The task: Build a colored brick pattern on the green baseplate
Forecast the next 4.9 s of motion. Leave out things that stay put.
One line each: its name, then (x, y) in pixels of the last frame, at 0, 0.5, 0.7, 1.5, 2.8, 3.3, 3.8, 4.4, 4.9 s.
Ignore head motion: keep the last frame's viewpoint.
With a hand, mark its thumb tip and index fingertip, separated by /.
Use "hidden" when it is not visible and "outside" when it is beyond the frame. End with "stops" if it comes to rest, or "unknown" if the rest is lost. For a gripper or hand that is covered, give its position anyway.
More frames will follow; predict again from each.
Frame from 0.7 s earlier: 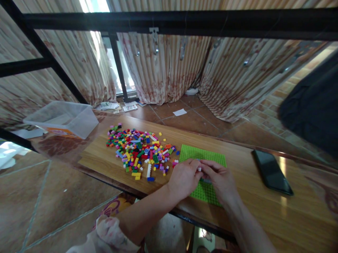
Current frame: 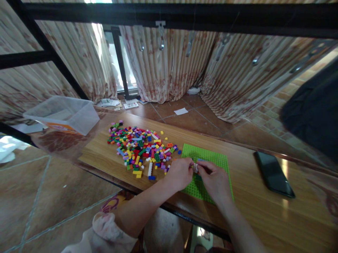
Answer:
left hand: (191, 168)/(194, 169) (194, 172)/(194, 170) (193, 171)/(193, 169) (192, 170)/(193, 168) (196, 162)/(195, 163) (163, 129)/(164, 132) (159, 129)/(160, 133) (160, 136)/(161, 137) (158, 162)/(161, 157)
right hand: (198, 165)/(195, 164) (200, 165)/(197, 165) (200, 166)/(197, 165) (198, 167)/(193, 169) (218, 162)/(217, 162) (169, 185)/(163, 183) (151, 184)/(146, 175) (164, 177)/(156, 172) (167, 174)/(163, 173)

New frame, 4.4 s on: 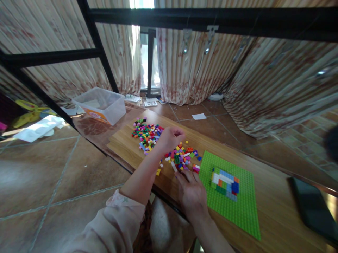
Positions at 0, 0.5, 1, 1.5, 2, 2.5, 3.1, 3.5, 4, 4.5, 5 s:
dark green brick: (177, 159) (177, 157) (209, 167) (234, 174) (230, 179) (222, 179) stops
left hand: (184, 138)/(185, 139) (178, 163)/(181, 159) (214, 165)/(211, 164) (232, 169)/(228, 172) (216, 174)/(218, 170) (215, 179)/(217, 172) (217, 182)/(221, 171) (217, 176)/(221, 172) (217, 175)/(219, 171) (216, 167)/(217, 166) (197, 144)/(200, 144)
right hand: (182, 179)/(174, 172) (187, 177)/(182, 174) (214, 172)/(213, 161) (237, 179)/(233, 171) (230, 181)/(227, 176) (227, 177)/(223, 175) (223, 183)/(221, 178) (223, 183)/(219, 178) (221, 182)/(217, 179) (240, 177)/(237, 176) (238, 176)/(234, 176)

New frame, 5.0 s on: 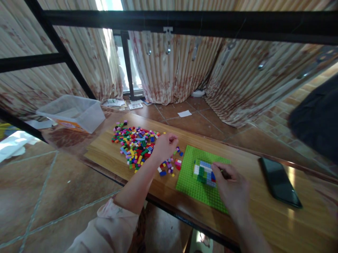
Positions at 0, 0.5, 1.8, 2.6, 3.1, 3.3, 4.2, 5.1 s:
yellow brick: hidden hidden hidden (182, 164) (203, 167) (207, 168) stops
left hand: (176, 141)/(179, 142) (167, 136)/(170, 136) (157, 160)/(159, 161) (180, 165)/(177, 164) (197, 169)/(199, 169) (202, 167)/(204, 169) (198, 165)/(202, 166) (201, 169)/(205, 170)
right hand: (213, 166)/(211, 166) (175, 178)/(169, 174) (174, 175)/(170, 169) (187, 167)/(185, 161) (205, 170)/(201, 166) (210, 171)/(205, 167) (212, 174)/(207, 171) (211, 172)/(205, 170)

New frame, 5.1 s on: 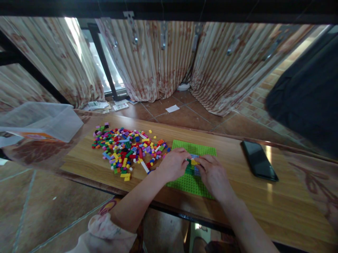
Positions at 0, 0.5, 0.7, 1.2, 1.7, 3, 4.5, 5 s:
left hand: (188, 162)/(191, 162) (187, 162)/(191, 162) (187, 162)/(192, 163) (190, 165)/(194, 163) (194, 173)/(194, 164) (163, 144)/(165, 139) (182, 159)/(187, 154) (184, 159)/(187, 153)
right hand: (198, 164)/(193, 163) (197, 164)/(193, 164) (197, 165)/(193, 166) (202, 159)/(202, 158) (198, 159)/(201, 158) (191, 171)/(190, 155) (200, 158)/(198, 156) (198, 158)/(197, 156)

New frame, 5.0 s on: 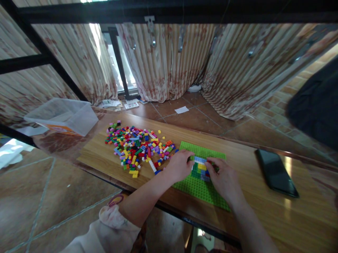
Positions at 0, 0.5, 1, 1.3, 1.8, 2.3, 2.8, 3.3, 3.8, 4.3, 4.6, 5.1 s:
orange brick: (170, 143) (170, 143) (170, 143) (170, 143) (177, 148) (187, 156) (200, 165) (206, 167) (202, 172) stops
left hand: (193, 162)/(195, 156) (196, 166)/(195, 157) (198, 167)/(195, 159) (197, 169)/(194, 162) (173, 146)/(177, 141) (167, 143)/(171, 142) (199, 164)/(205, 161) (196, 160)/(201, 158) (190, 159)/(192, 156) (190, 160)/(195, 159) (195, 167)/(199, 168) (197, 172)/(199, 173)
right hand: (207, 162)/(206, 160) (203, 163)/(204, 159) (203, 164)/(204, 160) (202, 165)/(204, 161) (203, 164)/(204, 161) (221, 161)/(218, 160) (203, 170)/(199, 161) (206, 170)/(203, 166) (202, 175)/(199, 172) (202, 174)/(200, 174) (203, 173)/(200, 174) (207, 170)/(204, 171)

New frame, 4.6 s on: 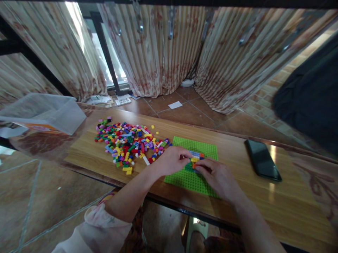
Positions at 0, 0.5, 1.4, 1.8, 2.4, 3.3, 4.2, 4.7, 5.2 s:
left hand: (189, 160)/(192, 161) (191, 164)/(193, 166) (193, 166)/(191, 165) (190, 165)/(191, 164) (193, 164)/(191, 169) (173, 143)/(176, 146) (151, 141)/(157, 139) (157, 145)/(163, 143) (158, 142)/(163, 141)
right hand: (197, 166)/(193, 167) (200, 162)/(197, 164) (199, 161)/(202, 161) (197, 161)/(202, 162) (197, 160)/(201, 163) (211, 153)/(209, 160) (203, 157)/(204, 161) stops

